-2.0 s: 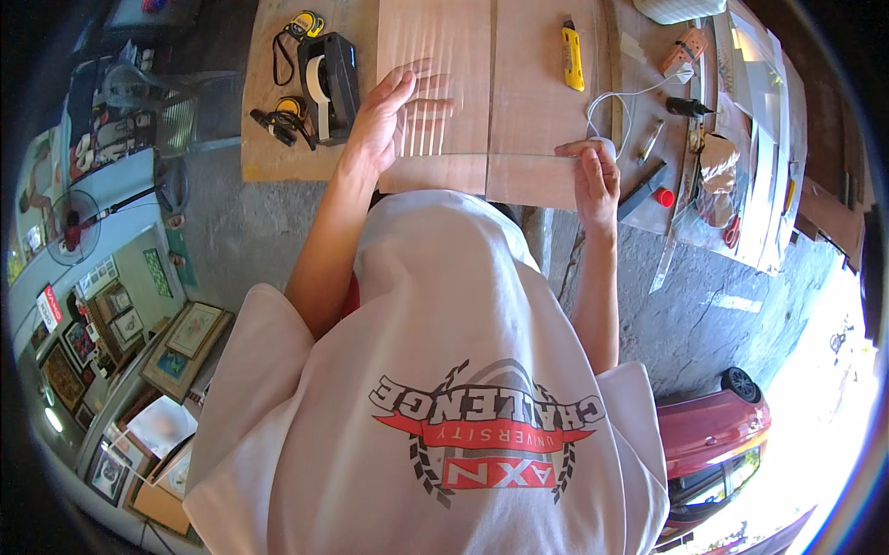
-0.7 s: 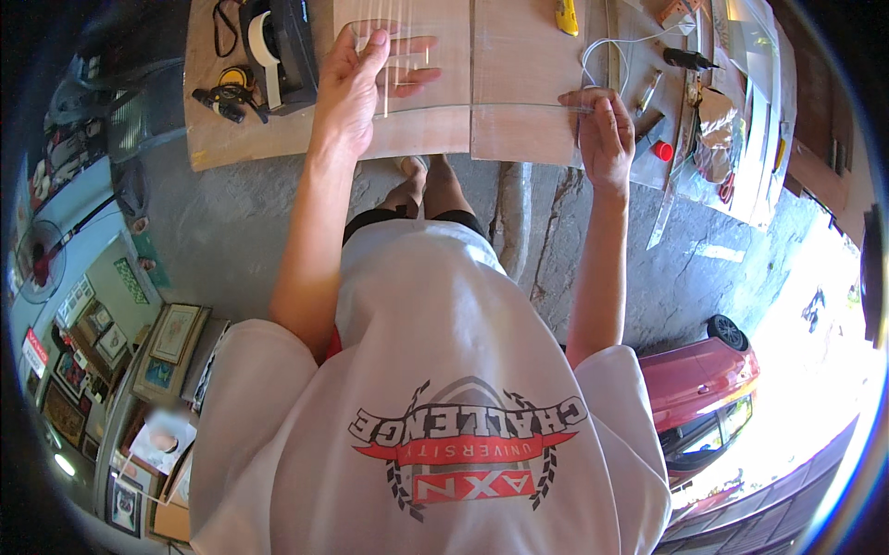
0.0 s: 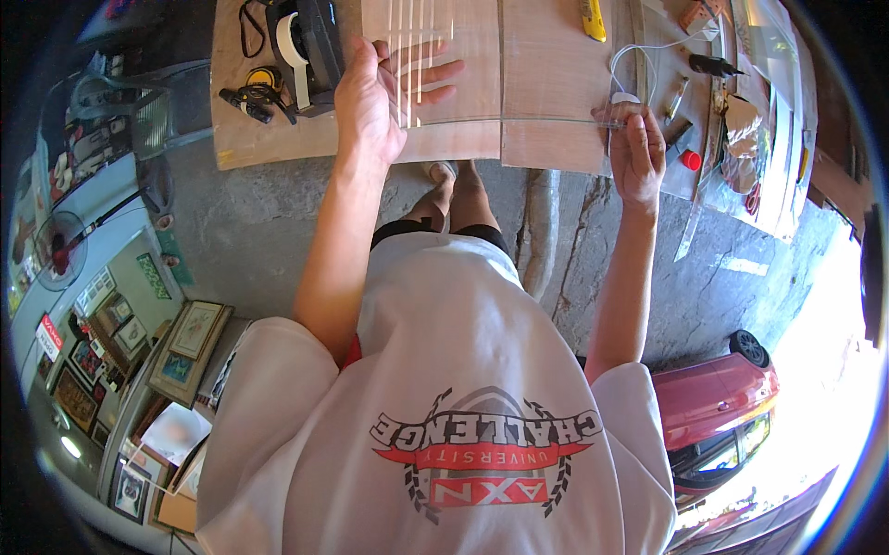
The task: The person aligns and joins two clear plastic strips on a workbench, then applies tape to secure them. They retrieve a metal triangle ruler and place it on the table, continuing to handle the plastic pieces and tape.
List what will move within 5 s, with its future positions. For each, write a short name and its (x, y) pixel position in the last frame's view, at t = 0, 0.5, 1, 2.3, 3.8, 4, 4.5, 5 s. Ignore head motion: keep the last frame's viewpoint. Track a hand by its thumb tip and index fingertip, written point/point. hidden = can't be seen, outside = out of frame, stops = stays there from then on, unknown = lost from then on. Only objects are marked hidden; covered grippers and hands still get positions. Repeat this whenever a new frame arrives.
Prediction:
left hand: (350, 40)/(410, 46) (361, 37)/(394, 39) (360, 50)/(378, 49) (409, 34)/(427, 36) (418, 39)/(434, 39) (415, 37)/(431, 33) (417, 39)/(434, 39) (418, 42)/(437, 42)
right hand: (639, 117)/(612, 113) (636, 119)/(619, 114) (636, 117)/(619, 112) (632, 116)/(608, 115) (653, 118)/(618, 100) (640, 118)/(610, 102) (653, 123)/(615, 106) (660, 145)/(634, 120)

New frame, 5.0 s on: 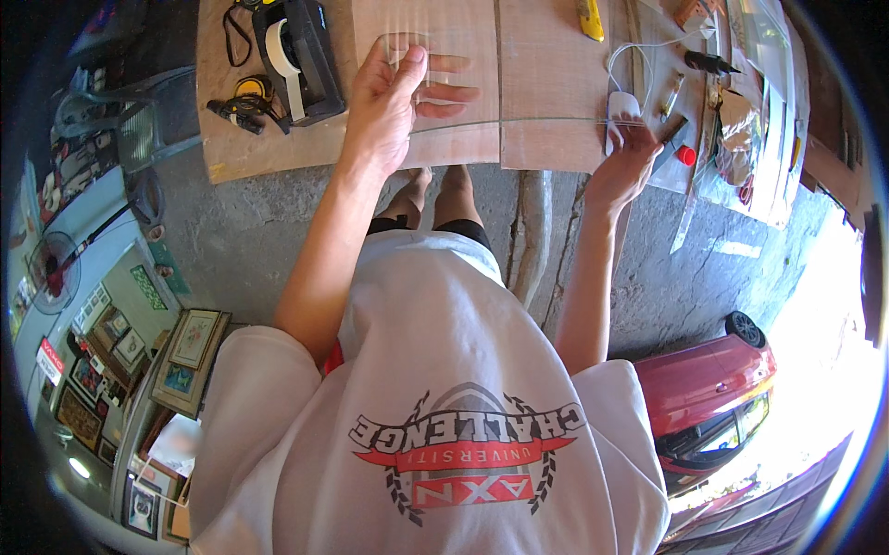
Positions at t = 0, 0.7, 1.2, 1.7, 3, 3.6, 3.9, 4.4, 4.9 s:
small piece of masking tape: hidden hidden hidden hidden (492, 193) (625, 129) (623, 128) (621, 124) (622, 119)
left hand: (419, 50)/(437, 49) (424, 47)/(438, 40) (423, 44)/(441, 43) (421, 42)/(436, 47) (414, 48)/(424, 46) (392, 61)/(402, 56) (378, 63)/(395, 57) stops
right hand: (659, 147)/(632, 121) (324, 168)/(335, 128) (292, 113)/(306, 97) (297, 111)/(298, 109) (499, 198)/(491, 187) (630, 133)/(652, 141) (630, 128)/(650, 136) (629, 122)/(648, 131) (623, 116)/(617, 119)

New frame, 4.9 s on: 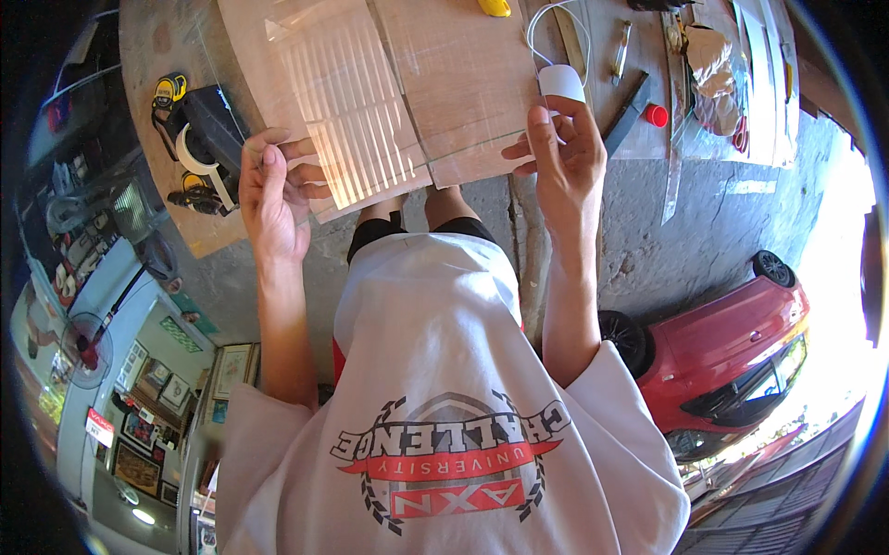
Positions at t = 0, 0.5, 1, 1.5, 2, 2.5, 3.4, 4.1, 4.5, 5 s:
clear plastic sheets: (406, 107) (408, 110) (413, 115) (401, 111) (389, 89) (381, 69) (374, 91) (397, 119) stops
small piece of masking tape: (536, 112) (527, 126) (524, 128) (516, 122) (507, 81) (501, 53) (515, 47) stops
left hand: (264, 150)/(283, 132) (255, 151)/(274, 134) (246, 154)/(267, 136) (255, 147)/(275, 133) (264, 103)/(285, 94) (273, 79)/(290, 79) (274, 82)/(305, 79) (315, 127)/(307, 127) (307, 125)/(309, 130) (307, 126)/(311, 129)
right hand: (529, 112)/(535, 111) (547, 130)/(529, 109) (539, 138)/(525, 121) (523, 107)/(515, 115) (515, 61)/(502, 71) (507, 37)/(496, 47) (517, 30)/(510, 43) (522, 30)/(513, 39) stops

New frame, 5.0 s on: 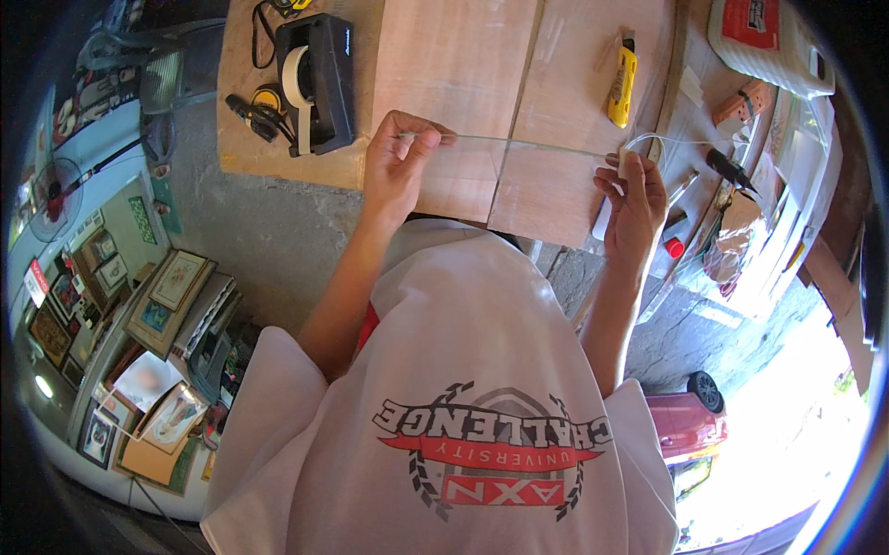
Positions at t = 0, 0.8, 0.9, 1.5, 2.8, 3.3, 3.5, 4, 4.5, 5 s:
left hand: (436, 132)/(433, 133) (430, 135)/(424, 136) (429, 135)/(424, 136) (423, 129)/(419, 130) (378, 121)/(405, 123) (380, 121)/(406, 130) (381, 122)/(403, 130) (389, 124)/(407, 128) (391, 124)/(405, 111) (409, 132)/(403, 117)
right hand: (635, 157)/(623, 156) (624, 162)/(617, 160) (624, 162)/(617, 160) (618, 159)/(619, 147) (613, 159)/(624, 140) stops

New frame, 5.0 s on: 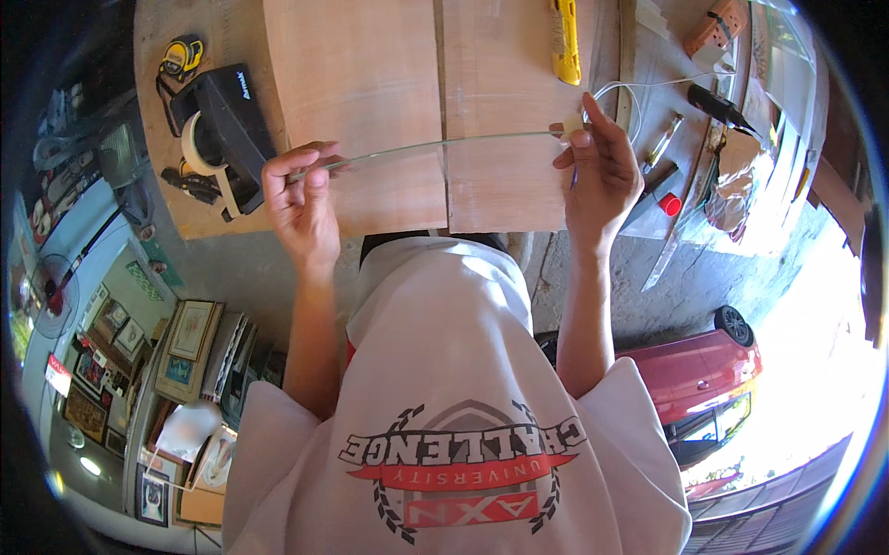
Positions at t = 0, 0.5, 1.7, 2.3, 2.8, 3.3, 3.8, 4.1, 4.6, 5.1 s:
left hand: (314, 172)/(307, 155) (303, 175)/(296, 158) (300, 172)/(294, 156) stops
right hand: (576, 131)/(584, 103) (566, 132)/(581, 98) (562, 133)/(567, 100) (563, 131)/(565, 107) (558, 135)/(565, 109) (559, 127)/(562, 109) (565, 124)/(563, 109) (563, 126)/(563, 109) stops

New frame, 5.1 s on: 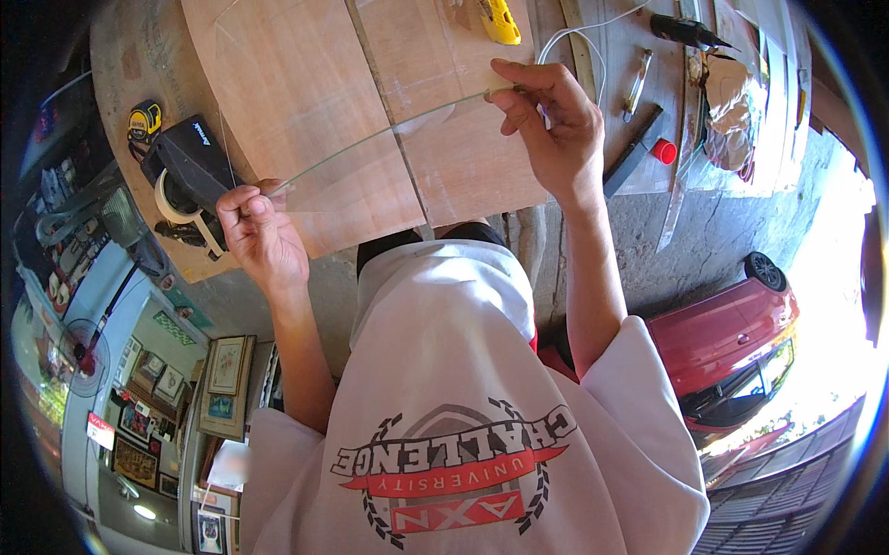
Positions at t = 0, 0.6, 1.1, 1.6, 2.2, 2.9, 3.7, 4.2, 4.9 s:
clear plastic sheets: (397, 166) (396, 169) (397, 168) (396, 168) (397, 168) (398, 170) (402, 171) (379, 182) (367, 192)
left hand: (253, 200)/(249, 192) (253, 201)/(250, 192) (255, 200)/(251, 191) (253, 200)/(249, 191) (254, 200)/(250, 190) (255, 201)/(250, 192) (265, 195)/(258, 186) (283, 183)/(278, 172) (296, 158)/(293, 155)
right hand: (497, 96)/(497, 72) (498, 97)/(499, 74) (510, 95)/(499, 78) (502, 97)/(501, 77) (510, 97)/(502, 75) (499, 108)/(498, 75) (492, 113)/(493, 63) (400, 193)/(383, 173) (252, 254)/(259, 215)

